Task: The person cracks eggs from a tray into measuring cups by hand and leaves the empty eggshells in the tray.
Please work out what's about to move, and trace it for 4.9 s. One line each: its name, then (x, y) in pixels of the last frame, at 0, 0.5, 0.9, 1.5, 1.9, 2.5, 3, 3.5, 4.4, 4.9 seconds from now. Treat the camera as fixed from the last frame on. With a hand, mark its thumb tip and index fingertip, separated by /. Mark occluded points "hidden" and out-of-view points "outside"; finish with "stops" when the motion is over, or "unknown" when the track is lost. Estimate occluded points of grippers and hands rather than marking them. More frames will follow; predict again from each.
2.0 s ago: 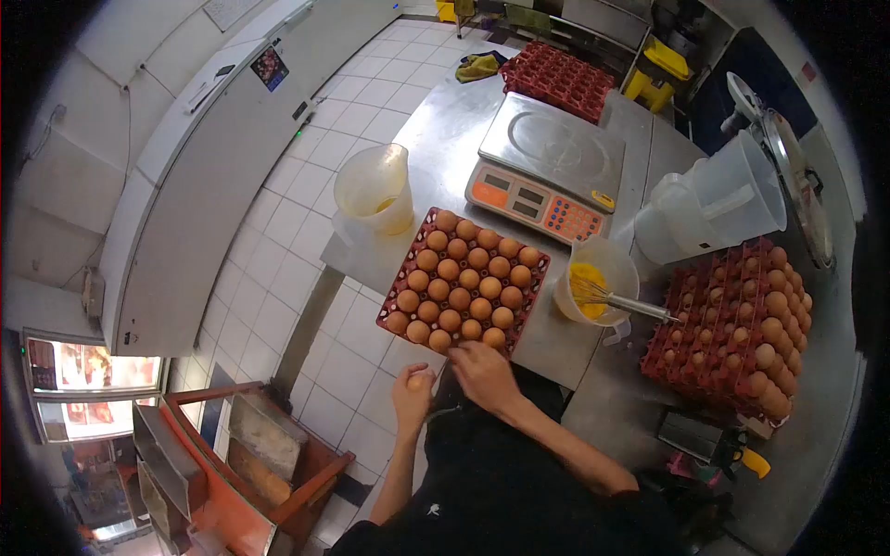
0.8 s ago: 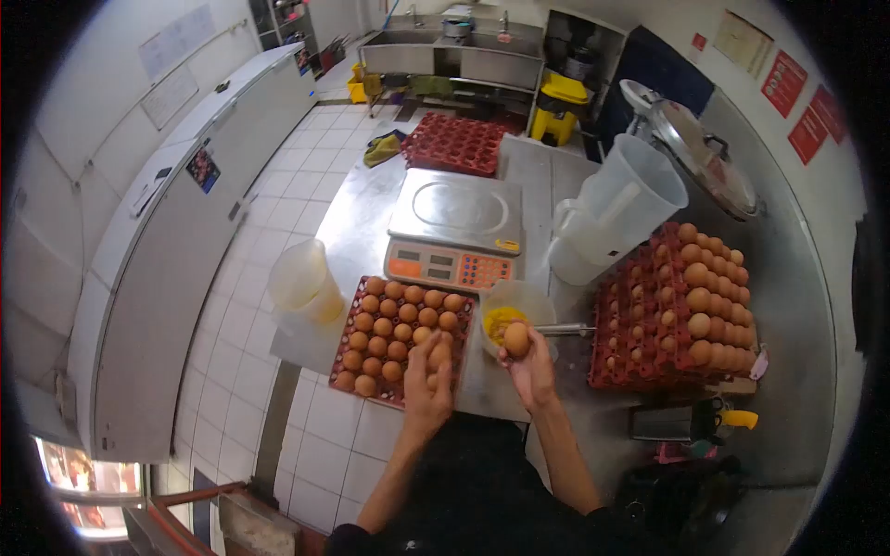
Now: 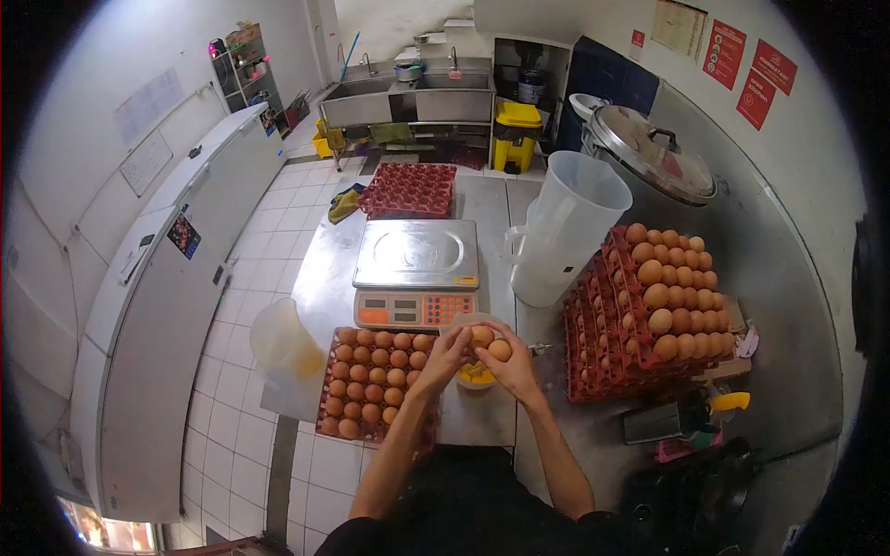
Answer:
brown egg: (480, 336) (482, 336) (479, 331) (474, 328) (405, 388) hidden hidden hidden hidden hidden
light brown egg: (499, 350) (498, 349) (499, 347) (498, 345) (429, 388) (433, 395) (459, 359) (478, 344) (480, 351) (481, 338)
brown egg: (328, 425) (328, 425) (328, 425) (328, 425) (328, 425) (326, 424) (389, 354) (459, 337) (453, 334) (452, 345)
left hand: (466, 330)/(474, 324) (478, 345)/(480, 324) (469, 340)/(477, 317) (465, 338)/(472, 315) (415, 404)/(398, 381) (348, 440)/(351, 420) (400, 362)/(377, 355) (462, 341)/(442, 335) (456, 340)/(455, 320) (472, 348)/(467, 328)
right hand: (479, 351)/(484, 325) (481, 349)/(491, 324) (484, 343)/(490, 318) (482, 342)/(486, 316) (414, 395)/(420, 377) (409, 398)/(418, 398) (465, 345)/(455, 342) (483, 335)/(477, 329) (485, 334)/(474, 333) (475, 345)/(478, 327)

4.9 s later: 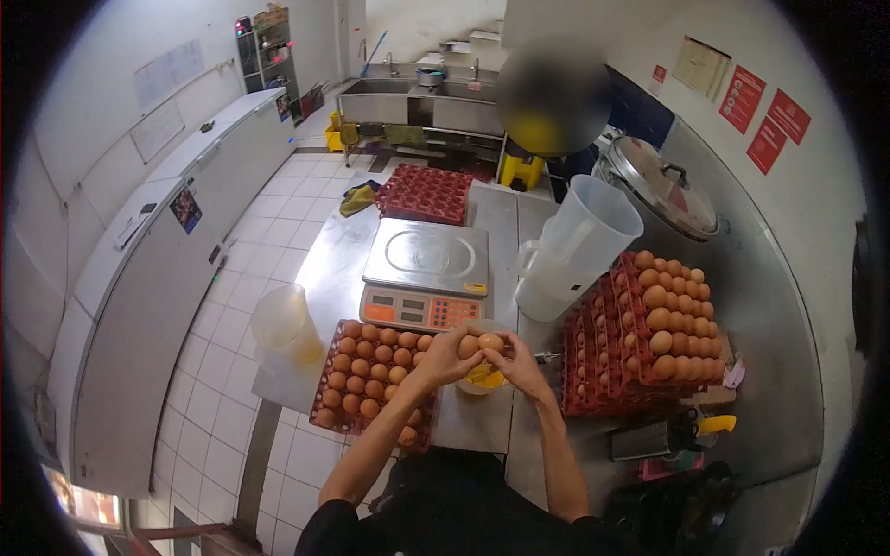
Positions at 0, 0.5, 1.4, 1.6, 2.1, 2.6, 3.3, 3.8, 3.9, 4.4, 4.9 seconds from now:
light brown egg: (491, 343) (488, 344) (374, 430) hidden hidden hidden hidden hidden hidden hidden hidden
brown egg: (469, 346) (405, 382) (313, 427) (316, 424) (309, 447) hidden hidden hidden hidden hidden hidden
brown egg: (331, 398) (331, 398) (331, 398) (331, 398) (322, 428) (412, 391) (476, 343) (480, 347) (482, 346) (493, 342) (400, 389)
dark brown egg: hidden hidden hidden hidden (371, 432) (480, 379) (497, 349) (501, 356) (502, 356) (507, 358) (428, 394)
left hand: (485, 352)/(481, 332) (481, 350)/(483, 329) (332, 421)/(310, 411) (335, 419)/(312, 408) (324, 431)/(322, 426) (421, 399)/(414, 380) (486, 348)/(475, 326) (480, 358)/(480, 337) (479, 355)/(480, 337) (483, 346)/(489, 331) (399, 396)/(388, 372)
right hand: (486, 349)/(489, 332) (493, 355)/(489, 326) (385, 430)/(376, 406) (379, 439)/(369, 420) (373, 431)/(373, 421) (473, 370)/(474, 371) (490, 350)/(489, 337) (484, 357)/(490, 341) (483, 356)/(489, 341) (492, 354)/(499, 331) (409, 398)/(411, 380)

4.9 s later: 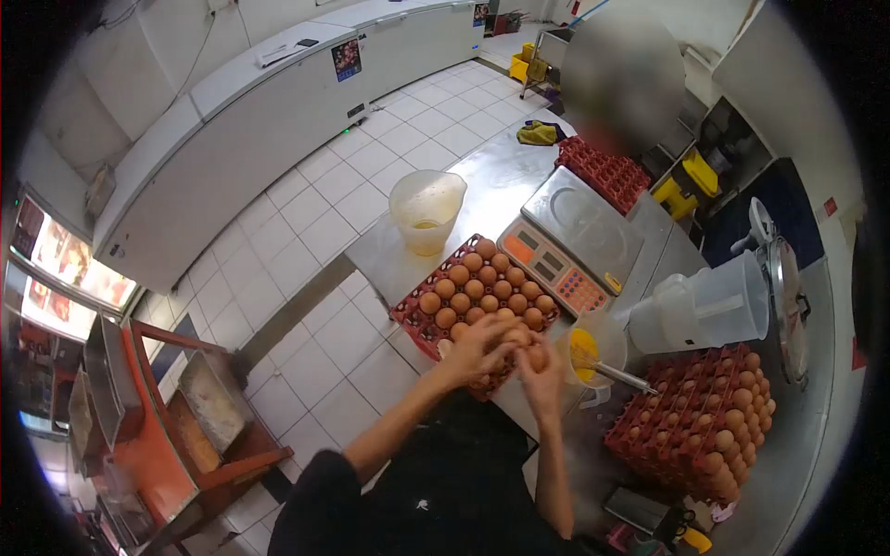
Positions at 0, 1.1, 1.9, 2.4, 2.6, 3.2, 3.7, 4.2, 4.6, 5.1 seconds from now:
dark brown egg: (537, 357) (583, 363) (605, 360) (625, 371) (626, 372) (633, 376) (624, 379) (594, 351) (563, 366) (575, 369)
brown egg: hidden (433, 301) (607, 340) (618, 347) (620, 346) (635, 349) (616, 338) (557, 332) (415, 309) hidden
left hand: (512, 344)/(518, 315) (432, 313)/(444, 282) (598, 353)/(595, 323) (614, 341)/(615, 328) (619, 343)/(622, 331) (621, 350)/(633, 336) (610, 354)/(634, 330) (567, 352)/(577, 327) (423, 318)/(417, 297) (446, 333)/(455, 309)
right hand: (519, 351)/(528, 334) (603, 353)/(589, 344) (615, 354)/(612, 339) (607, 359)/(624, 344) (611, 360)/(627, 346) (624, 362)/(642, 346) (620, 361)/(624, 356) (582, 334)/(577, 328) (570, 344)/(562, 345) (591, 359)/(580, 352)

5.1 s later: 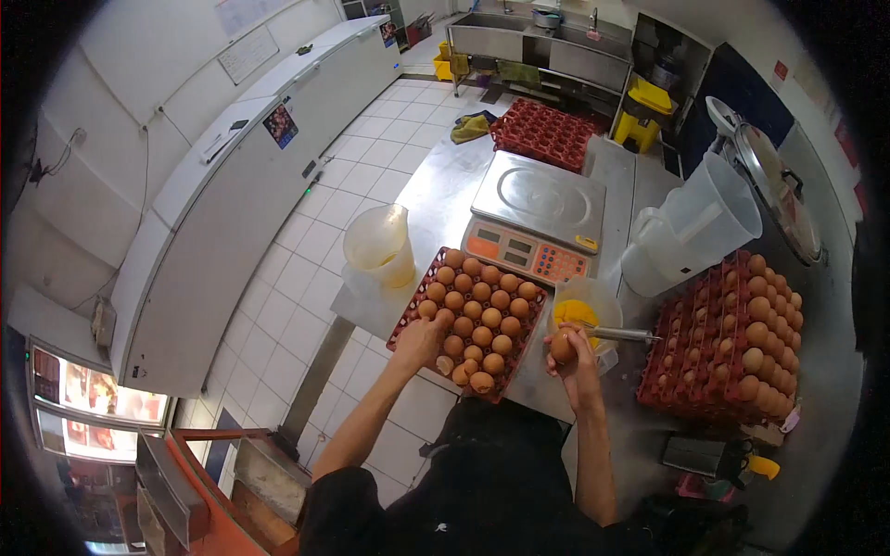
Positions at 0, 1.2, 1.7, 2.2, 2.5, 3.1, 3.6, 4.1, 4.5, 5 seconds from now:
dark brown egg: (562, 346) (607, 326) (619, 325) (594, 330) (574, 339) (603, 342) (598, 335) (598, 322) (607, 319) (608, 310)
brown egg: (434, 334) (588, 307) (608, 304) (575, 310) (442, 314) (421, 330) stops
brown egg: (453, 345) (453, 345) (453, 345) (453, 345) (453, 345) (449, 342) (499, 304) (584, 302) (572, 299) (583, 304)
left hand: (438, 352)/(438, 327) (588, 317)/(580, 294) (601, 311)/(609, 286) (579, 315)/(580, 299) (454, 321)/(445, 303) (457, 355)/(459, 335) (502, 323)/(499, 296) (587, 310)/(574, 286) (575, 300)/(575, 283) (596, 315)/(606, 287)
right hand: (574, 331)/(562, 328) (598, 322)/(600, 307) (605, 322)/(621, 292) (574, 333)/(590, 294) (551, 341)/(562, 319) (613, 322)/(607, 323) (615, 316)/(600, 316) (611, 308)/(602, 301) (618, 307)/(611, 298) (597, 320)/(602, 293)

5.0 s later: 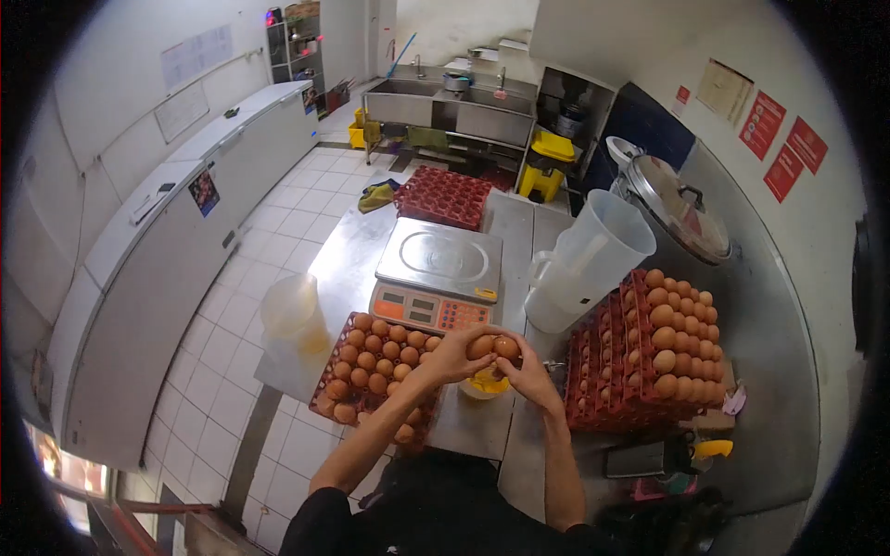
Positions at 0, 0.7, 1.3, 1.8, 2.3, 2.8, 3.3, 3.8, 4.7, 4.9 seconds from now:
dark brown egg: (506, 347) (481, 351) (458, 354) hidden hidden hidden hidden hidden hidden hidden
brown egg: (481, 346) hidden hidden (336, 396) (346, 403) (393, 353) (478, 341) (480, 353) (406, 387) (390, 393)
brown egg: hidden hidden hidden (393, 389) (380, 399) (449, 354) (492, 360) (503, 352) (489, 352) (414, 380)
left hand: (494, 354)/(499, 328) (483, 357)/(491, 326) (450, 368)/(453, 338) (348, 399)/(342, 379) (360, 402)/(350, 386) (412, 361)/(391, 336) (489, 353)/(481, 322) (496, 360)/(501, 334) (469, 361)/(471, 337) (408, 396)/(396, 379)
right hand: (497, 358)/(499, 334) (500, 354)/(495, 323) (457, 367)/(455, 331) (395, 423)/(383, 405) (401, 420)/(382, 406) (460, 348)/(439, 341) (503, 348)/(486, 340) (499, 353)/(497, 340) (493, 367)/(490, 333) (427, 393)/(425, 363)

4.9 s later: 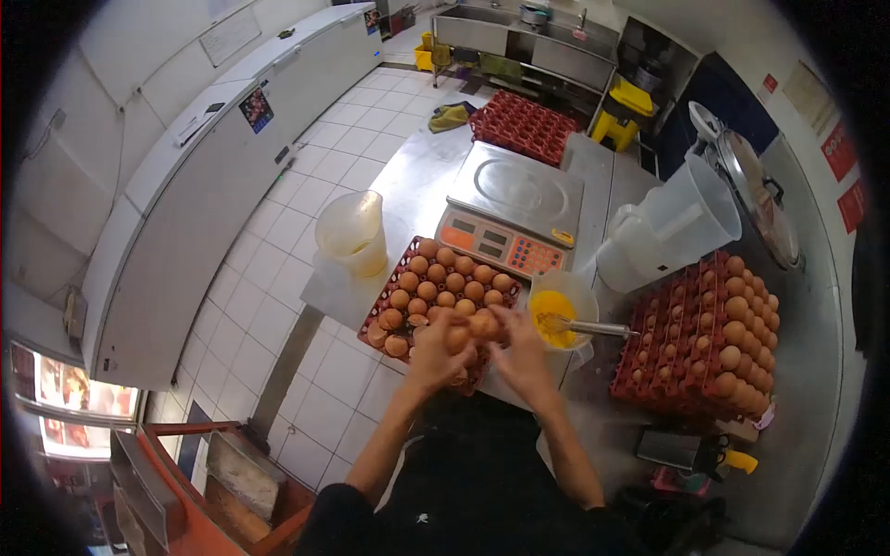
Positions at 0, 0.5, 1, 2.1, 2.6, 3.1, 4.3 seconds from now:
brown egg: (456, 336) (411, 365) (435, 337) (549, 300) (549, 295) (489, 320) (472, 317)
brown egg: (484, 324) (447, 342) (447, 342) (447, 342) hidden hidden hidden
light brown egg: hidden (476, 336) (479, 341) (570, 298) (573, 296) (517, 316) hidden
left hand: (476, 342)/(465, 320) (426, 357)/(415, 347) (444, 344)/(432, 322) (567, 311)/(573, 280) (563, 304)/(574, 277) (506, 330)/(512, 298) (480, 327)/(468, 301)
right hand: (496, 341)/(500, 307) (459, 358)/(475, 336) (494, 337)/(480, 326) (576, 300)/(568, 293) (573, 313)/(583, 280) (513, 335)/(523, 298) (523, 318)/(504, 313)

